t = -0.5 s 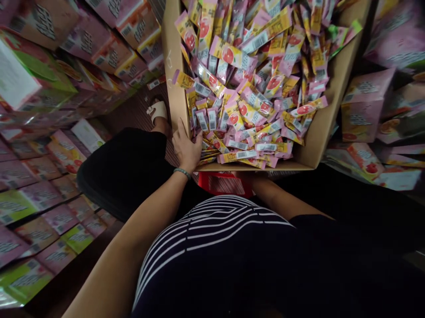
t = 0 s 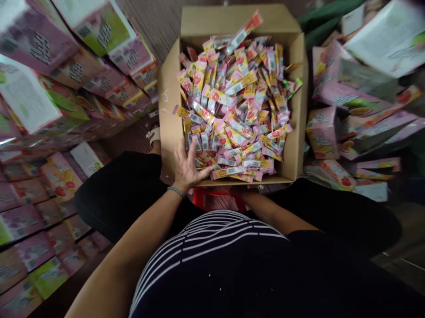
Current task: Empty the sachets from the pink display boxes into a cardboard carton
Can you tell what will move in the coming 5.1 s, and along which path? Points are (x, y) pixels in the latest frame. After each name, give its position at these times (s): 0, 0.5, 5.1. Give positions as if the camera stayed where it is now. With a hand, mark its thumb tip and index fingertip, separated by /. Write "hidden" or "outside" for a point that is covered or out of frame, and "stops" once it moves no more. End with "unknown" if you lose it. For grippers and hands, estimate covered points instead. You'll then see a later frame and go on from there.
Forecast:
open cardboard carton of sachets: (234, 99) (239, 119) (276, 129)
pink passion fruit display box: outside outside (241, 63)
left hand: (215, 171)/(197, 143) (209, 184)/(204, 177) unknown

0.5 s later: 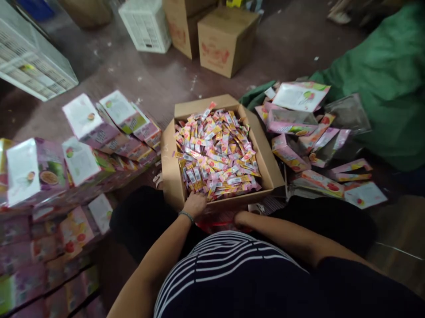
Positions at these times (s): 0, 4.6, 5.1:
pink passion fruit display box: (37, 170) (200, 128) (205, 119)
right hand: (227, 228)/(232, 227) (222, 128)/(221, 131) unknown

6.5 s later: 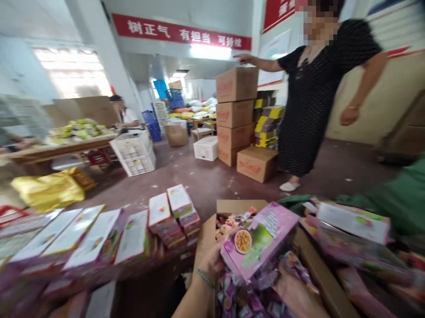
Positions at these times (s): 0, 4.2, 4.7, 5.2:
pink passion fruit display box: (260, 240) (233, 207) (283, 219) outside
bunch of purple sachets: (262, 283) (266, 261) (281, 293) (267, 268)
left hand: (230, 237)/(237, 229) (207, 213)/(213, 211) (273, 263)/(264, 240) (263, 270)/(250, 244)
right hand: (273, 267)/(269, 261) (248, 296)/(242, 270) (310, 239)/(326, 233) unknown

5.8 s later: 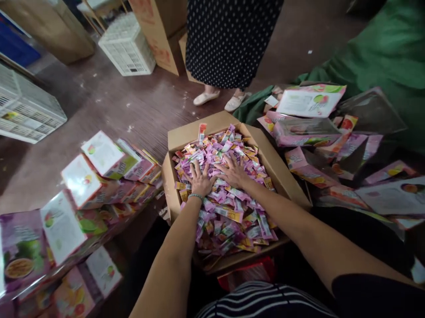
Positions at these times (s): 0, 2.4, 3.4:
bunch of purple sachets: (222, 181) (217, 189) (213, 188)
left hand: (214, 176)/(205, 164) (221, 238)/(208, 214) (208, 229)/(201, 204)
right hand: (216, 176)/(215, 164) (226, 220)/(221, 201) (216, 207)/(218, 191)

